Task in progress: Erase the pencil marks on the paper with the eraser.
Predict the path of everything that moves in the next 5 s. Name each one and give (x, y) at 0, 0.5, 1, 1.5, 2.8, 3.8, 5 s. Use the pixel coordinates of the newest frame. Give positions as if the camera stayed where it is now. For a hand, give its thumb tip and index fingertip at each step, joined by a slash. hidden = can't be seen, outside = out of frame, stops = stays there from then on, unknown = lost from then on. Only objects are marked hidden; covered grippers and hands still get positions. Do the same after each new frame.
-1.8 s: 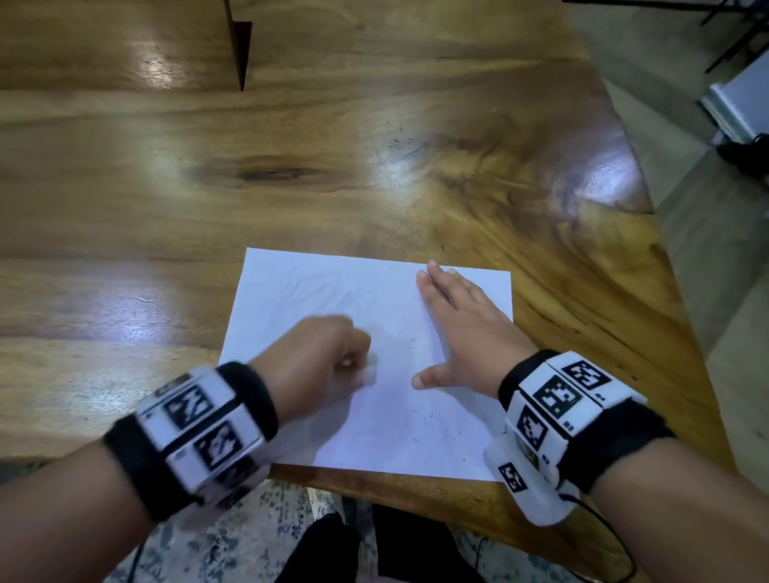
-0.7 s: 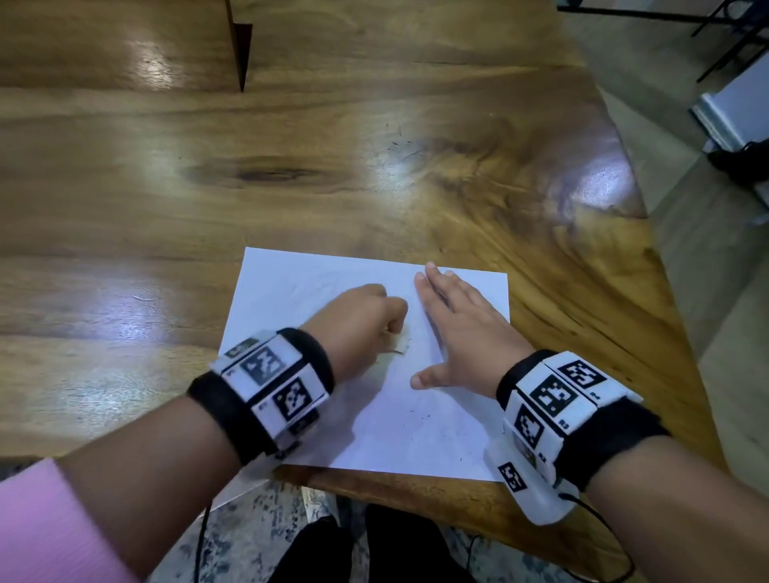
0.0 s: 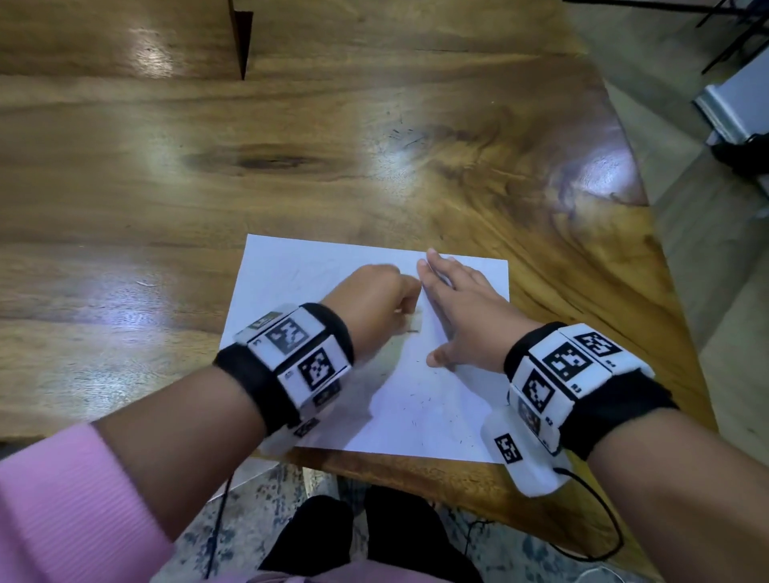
small white eraser: (411, 322) (390, 377) (389, 417) (395, 396) (389, 388) (357, 415) (329, 310)
left hand: (411, 317)/(407, 315) (385, 369)/(377, 373) (383, 402)/(384, 411) (381, 375)/(389, 382) (396, 383)/(385, 382) (351, 399)/(353, 410) (333, 310)/(324, 307)
right hand: (423, 360)/(419, 257) (422, 358)/(418, 256) (424, 359)/(418, 256) (423, 360)/(417, 256) (420, 386)/(419, 261) stops

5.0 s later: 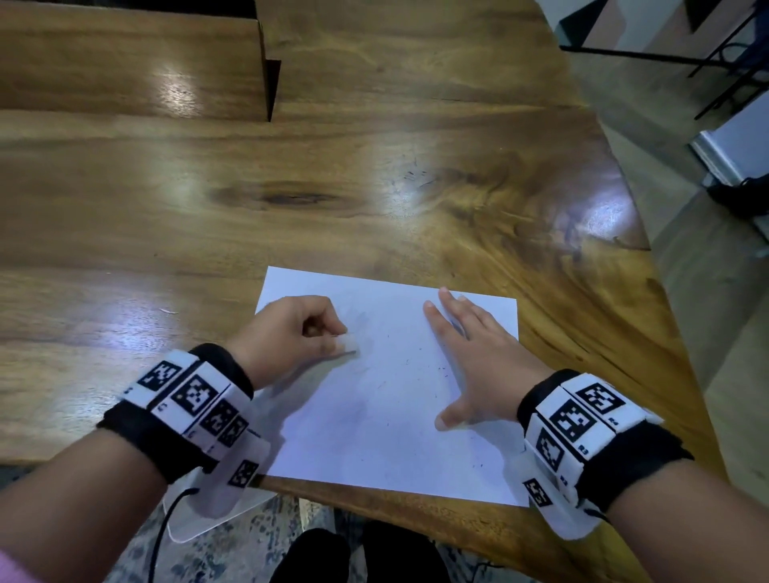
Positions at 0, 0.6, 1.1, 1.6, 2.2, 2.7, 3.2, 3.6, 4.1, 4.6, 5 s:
small white eraser: (346, 344) (340, 336) (360, 341) (383, 340) (416, 316) (429, 295) (411, 343) (402, 342) (410, 382) (395, 415) (386, 443)
white paper sheet with pencil marks: (383, 385) (383, 385) (396, 383) (416, 385) stops
left hand: (349, 344)/(341, 341) (340, 335)/(341, 326) (363, 340)/(362, 331) (388, 338)/(388, 330) (417, 314)/(413, 307) (424, 291)/(422, 285) (404, 333)/(403, 337) (399, 334)/(391, 338) (396, 372)/(392, 375) (397, 409)/(395, 413) (382, 441)/(382, 451)
right hand: (430, 422)/(426, 293) (447, 351)/(481, 286) (483, 321)/(494, 319) (422, 375)/(433, 287) (419, 371)/(431, 286) (419, 371)/(433, 286) (413, 381)/(434, 285) (412, 395)/(435, 287) (412, 395)/(435, 288) (423, 415)/(434, 291) (424, 415)/(435, 290)

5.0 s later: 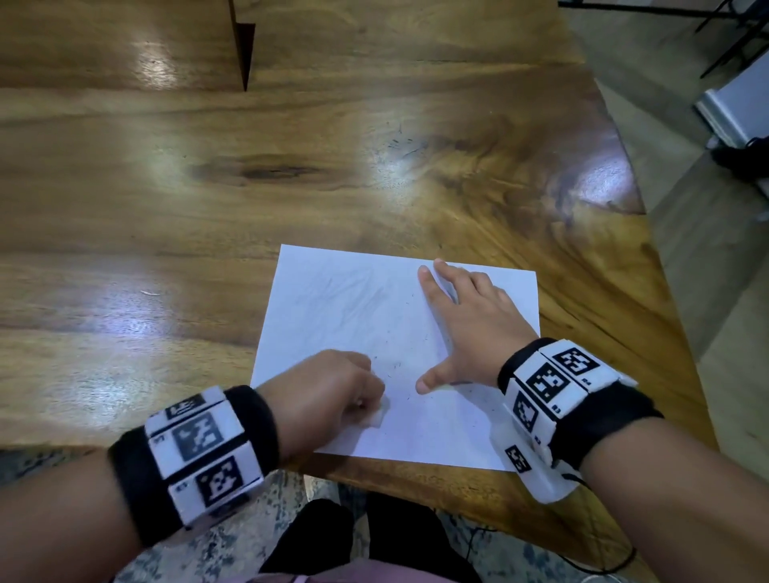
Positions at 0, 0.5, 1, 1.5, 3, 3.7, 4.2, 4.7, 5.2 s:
small white eraser: (373, 416) (397, 385) (385, 374) (350, 414) (352, 397) (388, 274) (370, 305) (356, 333) (353, 329)
left hand: (368, 414)/(368, 424) (397, 378)/(402, 379) (386, 373)/(378, 380) (347, 400)/(351, 417) (353, 391)/(355, 389) (391, 273)/(385, 267) (367, 304)/(356, 298) (351, 324)/(350, 325) (350, 319)/(345, 323)
right hand: (411, 387)/(420, 262) (411, 387)/(420, 262) (411, 388)/(420, 262) (411, 386)/(421, 260) (382, 357)/(394, 258) (382, 354)/(403, 257) stops

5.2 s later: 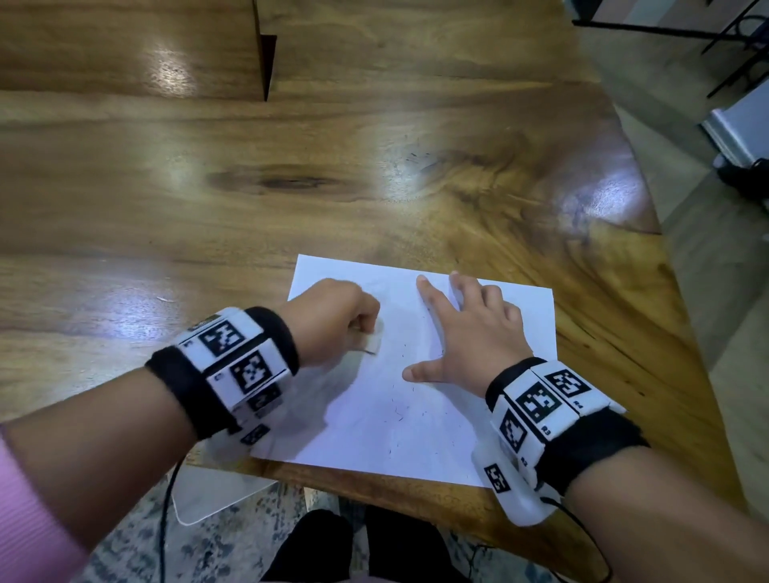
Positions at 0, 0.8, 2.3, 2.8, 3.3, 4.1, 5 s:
small white eraser: (370, 343) (394, 303) (370, 356) (366, 389) (388, 333) (365, 372) (399, 368)
left hand: (367, 331)/(363, 336) (385, 296)/(393, 299) (382, 350)/(368, 347) (372, 374)/(360, 375) (391, 332)/(383, 331) (363, 367)/(355, 372) (399, 367)/(387, 369)
right hand: (398, 369)/(419, 271) (398, 370)/(419, 272) (399, 369)/(418, 273) (394, 392)/(413, 280) stops

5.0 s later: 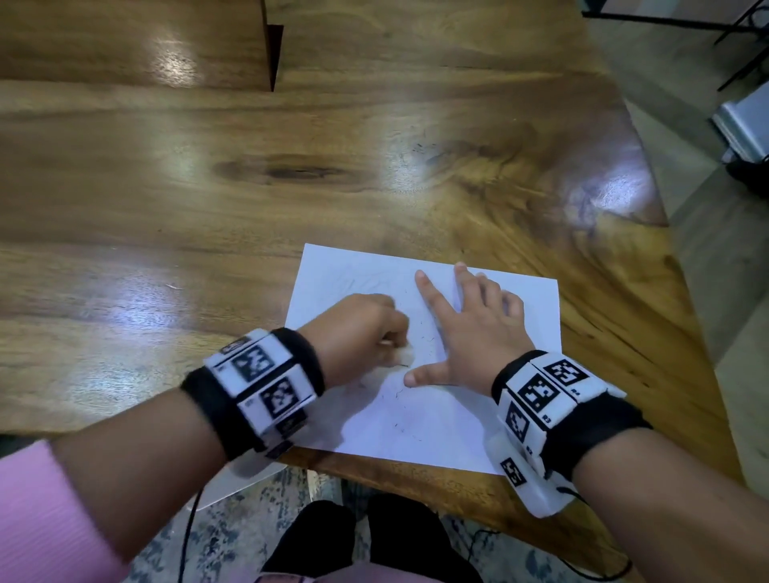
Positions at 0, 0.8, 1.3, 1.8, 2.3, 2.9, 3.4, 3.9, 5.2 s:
small white eraser: (404, 356) (359, 407) (369, 369) (358, 347) (337, 389) (377, 284) (390, 261) (375, 262) (335, 350)
left hand: (404, 355)/(392, 357) (358, 391)/(359, 395) (365, 357)/(367, 358) (364, 349)/(346, 350) (343, 377)/(335, 376) (371, 287)/(369, 280) (389, 258)/(387, 253) (373, 262)/(371, 258) (343, 350)/(328, 347)
right hand: (400, 378)/(419, 269) (399, 380)/(420, 269) (399, 381)/(419, 269) (398, 379)/(418, 269) (364, 355)/(397, 254) (363, 355)/(400, 252) (363, 356)/(400, 251) stops

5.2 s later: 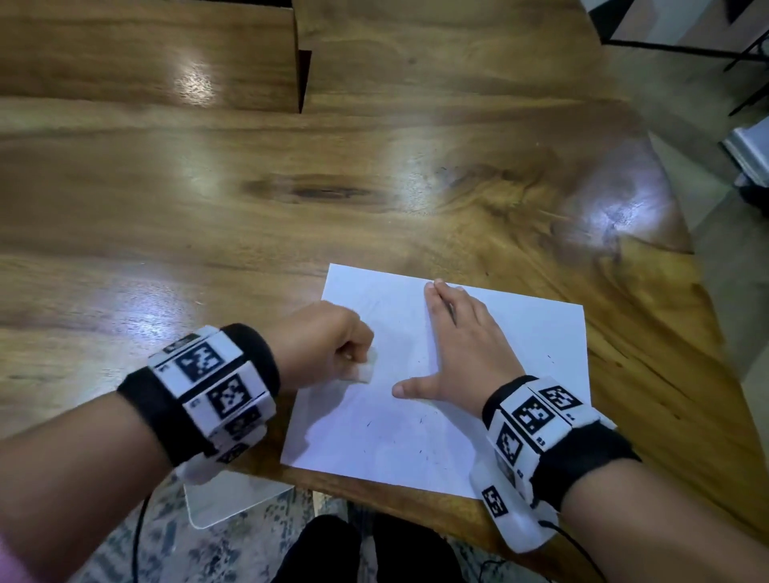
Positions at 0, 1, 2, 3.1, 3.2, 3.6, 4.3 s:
small white eraser: (361, 371) (352, 412) (380, 381) (375, 284) (360, 323) (365, 312) (354, 307)
left hand: (368, 372)/(354, 369) (361, 405)/(346, 404) (387, 374)/(377, 372) (376, 286)/(372, 285) (360, 317)/(360, 315) (363, 313)/(361, 311) (352, 304)/(348, 303)
right hand: (387, 384)/(429, 274) (382, 392)/(408, 282) (382, 391)/(408, 282) (382, 391)/(393, 278) stops

